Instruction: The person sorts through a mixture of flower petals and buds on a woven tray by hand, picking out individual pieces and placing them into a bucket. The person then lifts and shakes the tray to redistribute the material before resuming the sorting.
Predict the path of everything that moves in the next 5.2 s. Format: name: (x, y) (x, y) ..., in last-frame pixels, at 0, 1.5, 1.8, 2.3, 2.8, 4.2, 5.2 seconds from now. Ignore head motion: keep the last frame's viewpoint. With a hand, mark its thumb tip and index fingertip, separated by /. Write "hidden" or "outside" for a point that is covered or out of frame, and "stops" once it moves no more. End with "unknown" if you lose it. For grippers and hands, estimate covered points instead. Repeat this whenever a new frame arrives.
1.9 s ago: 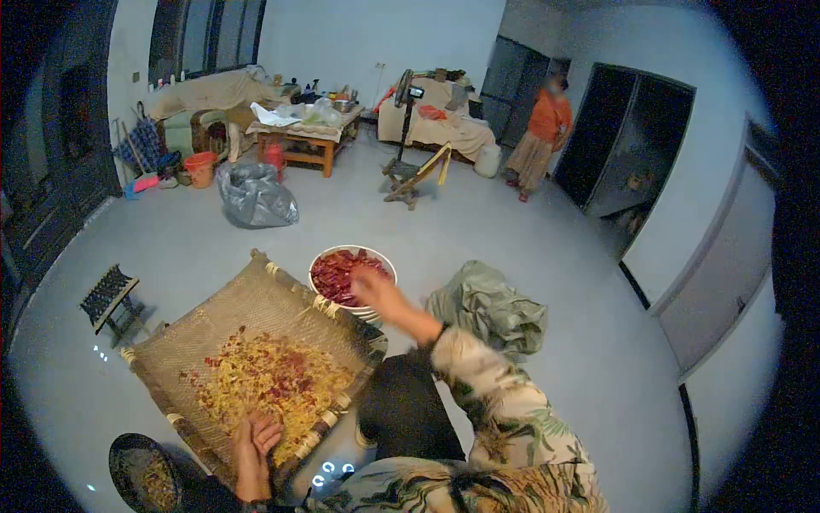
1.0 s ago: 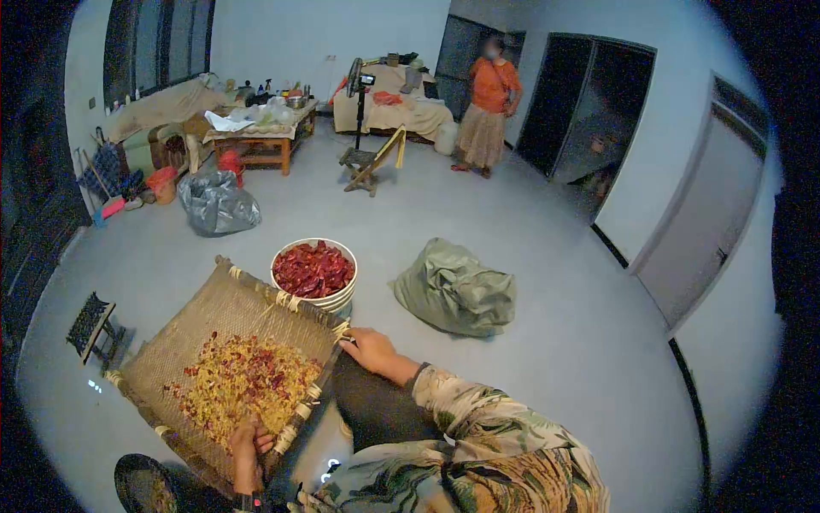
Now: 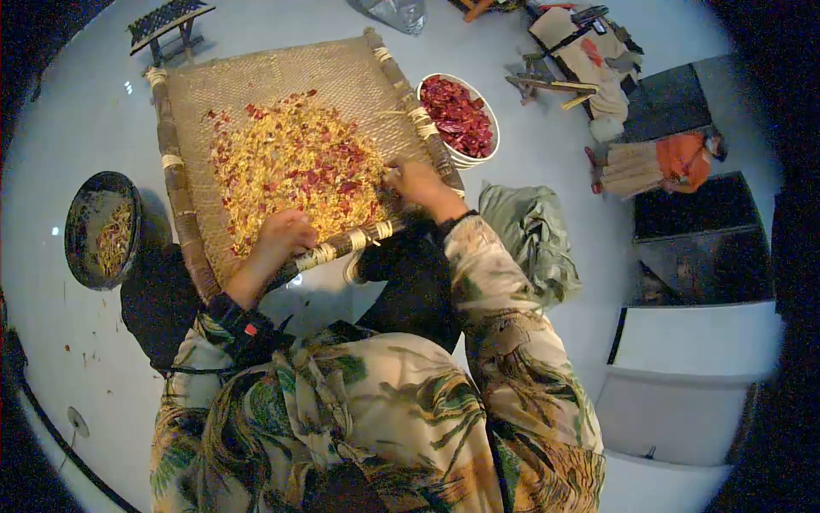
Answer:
left hand: (305, 218)/(309, 224) (313, 220)/(315, 224) (312, 220)/(315, 224) (313, 221)/(316, 224) (312, 223)/(315, 226) (279, 205)/(283, 217) (280, 208)/(284, 217)
right hand: (386, 179)/(391, 166) (384, 169)/(388, 162) (382, 161)/(389, 156) (367, 147)/(377, 147) (348, 148)/(355, 145) (345, 162)/(350, 157) (368, 195)/(386, 184)

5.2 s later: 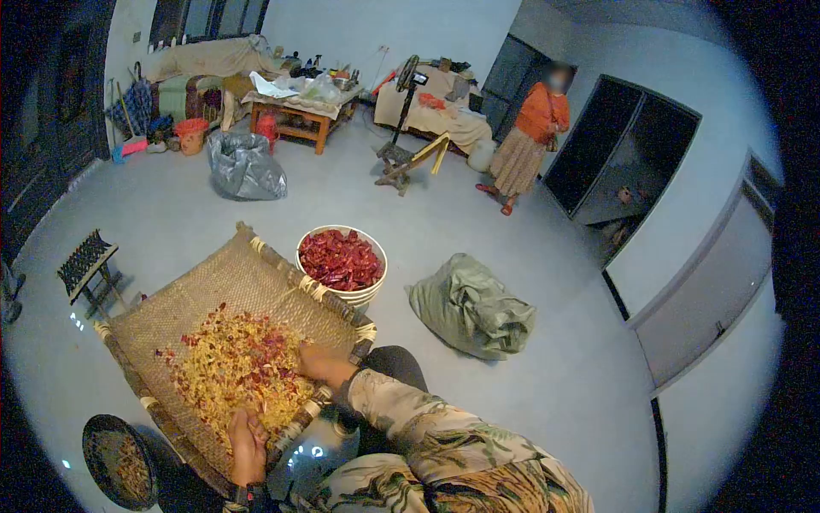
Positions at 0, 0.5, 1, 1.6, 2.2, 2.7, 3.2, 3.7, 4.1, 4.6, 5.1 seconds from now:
right hand: (295, 373)/(304, 357) (274, 379)/(277, 349) (264, 360)/(260, 342) (258, 402)/(247, 390) (276, 332)/(275, 313) (220, 351)/(214, 337) (250, 362)/(239, 352) (238, 351)/(235, 348) (267, 344)/(266, 343) (262, 375)/(261, 365) (261, 373)/(263, 371)

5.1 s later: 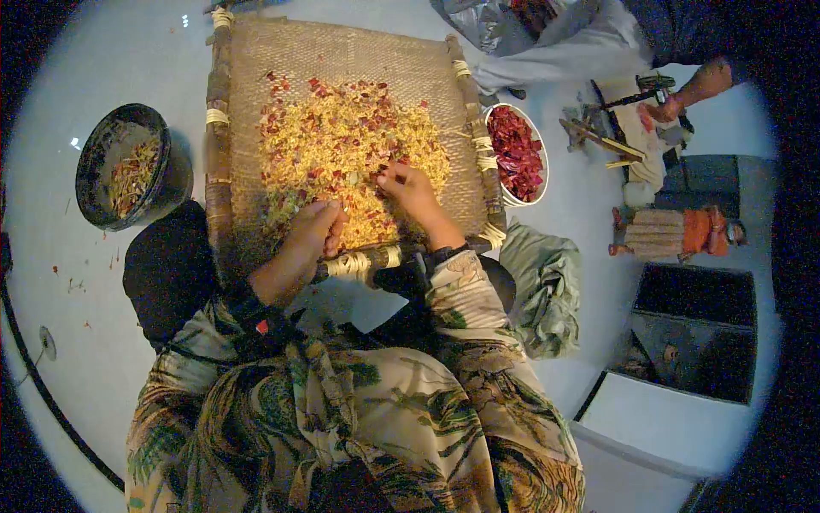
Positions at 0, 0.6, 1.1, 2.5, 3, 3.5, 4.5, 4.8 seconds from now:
left hand: (337, 201)/(342, 219) (334, 204)/(340, 220) (334, 200)/(342, 218) (334, 198)/(343, 218) (338, 210)/(341, 226) (335, 206)/(335, 226) (321, 196)/(325, 208) (323, 197)/(329, 210)
right hand: (377, 182)/(379, 181) (385, 193)/(389, 203) (368, 205)/(375, 205) (377, 193)/(375, 191) (384, 222)/(381, 222) (375, 229)/(377, 225) (406, 216)/(406, 215) (403, 216)/(408, 212)

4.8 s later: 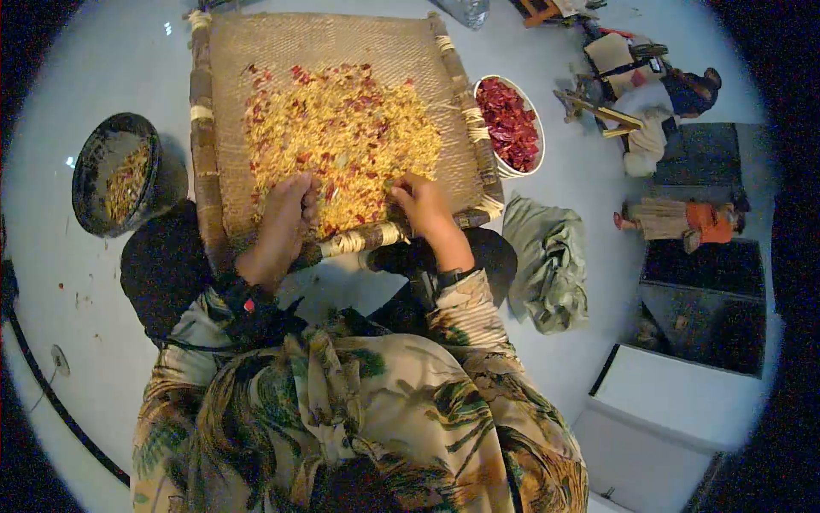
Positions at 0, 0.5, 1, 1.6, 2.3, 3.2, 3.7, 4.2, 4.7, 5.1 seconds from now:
handful of chili scraps and stems: hidden hidden hidden (305, 202) (294, 186) (300, 195) (295, 191) (296, 190) (296, 192) (307, 204)
dried red chili piece: hidden hidden hidden hidden hidden hidden hidden (377, 142) (374, 154) (348, 163)
left hand: (309, 178)/(316, 190) (305, 173)/(315, 184) (306, 173)/(316, 184) (295, 161)/(313, 179) (291, 166)/(299, 176) (295, 166)/(306, 179) (288, 165)/(299, 174) (290, 165)/(302, 175) (297, 167)/(305, 180) (308, 170)/(320, 187)
right hand: (394, 192)/(399, 188) (375, 149)/(379, 140) (371, 153)/(366, 157) (339, 169)/(337, 172) (353, 179)/(353, 176) (390, 132)/(395, 120) (397, 136)/(394, 131) (387, 143)/(385, 140) (384, 148)/(385, 156) (366, 154)/(363, 160)

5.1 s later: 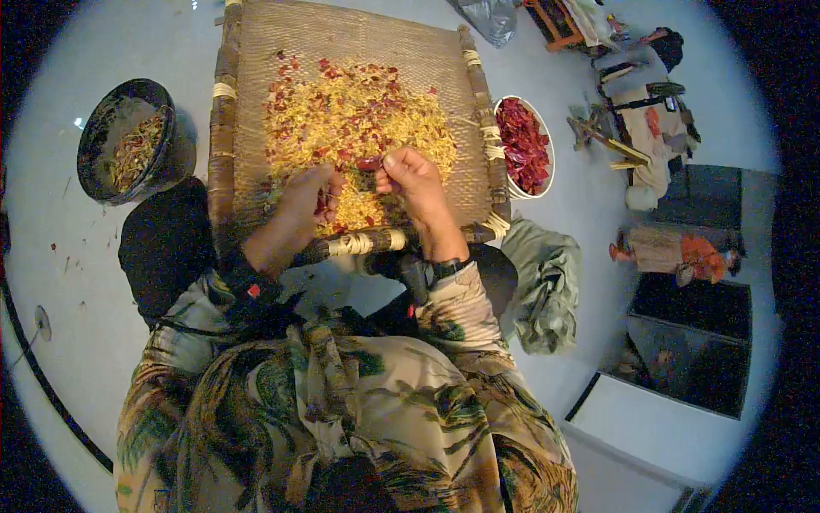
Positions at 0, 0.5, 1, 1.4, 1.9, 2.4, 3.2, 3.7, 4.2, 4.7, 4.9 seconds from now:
handful of chili scraps and stems: (323, 200) (280, 172) (281, 173) (286, 176) (296, 181) (235, 164) (277, 191) (271, 191) (271, 182) stops
dried red chili piece: hidden hidden hidden hidden hidden hidden hidden hidden hidden (283, 187) (297, 169)
left hand: (328, 165)/(338, 185) (272, 139)/(289, 154) (274, 139)/(287, 152) (275, 141)/(289, 153) (283, 142)/(308, 159) (202, 134)/(245, 139) (264, 158)/(298, 161) (246, 144)/(284, 162) (241, 139)/(291, 151) stops
right hand: (389, 158)/(385, 163) (361, 175)/(365, 170) (342, 175)/(351, 174) (326, 179)/(335, 169) (328, 172)/(329, 165) (375, 178)/(373, 173) (288, 159)/(286, 154) (288, 179)/(287, 157) (291, 189)/(296, 180) (287, 184)/(290, 175) (308, 164)/(309, 159)

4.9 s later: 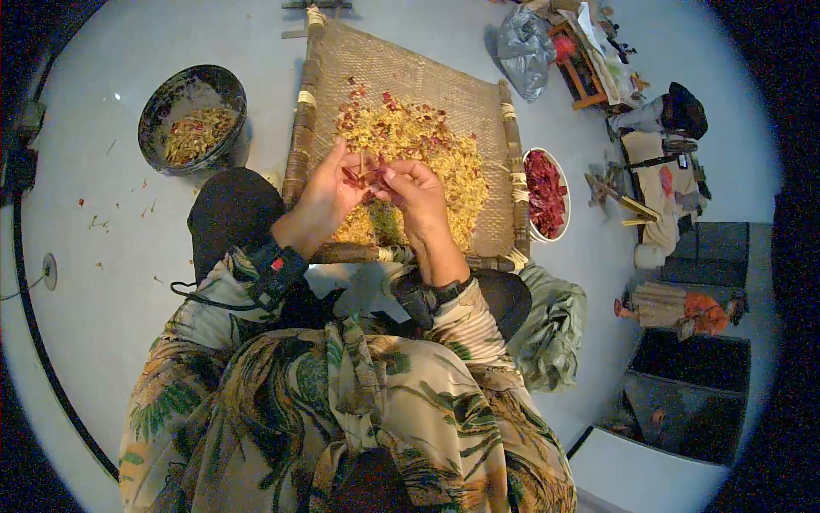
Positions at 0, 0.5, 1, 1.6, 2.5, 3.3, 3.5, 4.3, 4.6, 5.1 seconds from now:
handful of chili scraps and stems: (354, 177) (354, 175) (348, 178) (365, 177) (350, 180) (315, 154) hidden hidden hidden hidden
dried red chili piece: (377, 174) (410, 169) hidden hidden hidden hidden hidden hidden hidden hidden
left hand: (338, 138)/(374, 158) (338, 140)/(374, 158) (336, 143)/(365, 161) (343, 139)/(383, 160) (338, 141)/(377, 159) (297, 125)/(328, 135) (212, 70)/(242, 74) (381, 112)/(376, 100) (392, 158)/(397, 162) (391, 166)/(392, 167)
right hand: (388, 172)/(388, 169) (414, 180)/(409, 169) (556, 189)/(551, 183) (414, 199)/(417, 187) (361, 180)/(367, 173) (546, 179)/(541, 175) (581, 202)/(575, 197) (439, 194)/(443, 187) (445, 190)/(449, 188) (437, 173)/(437, 179)

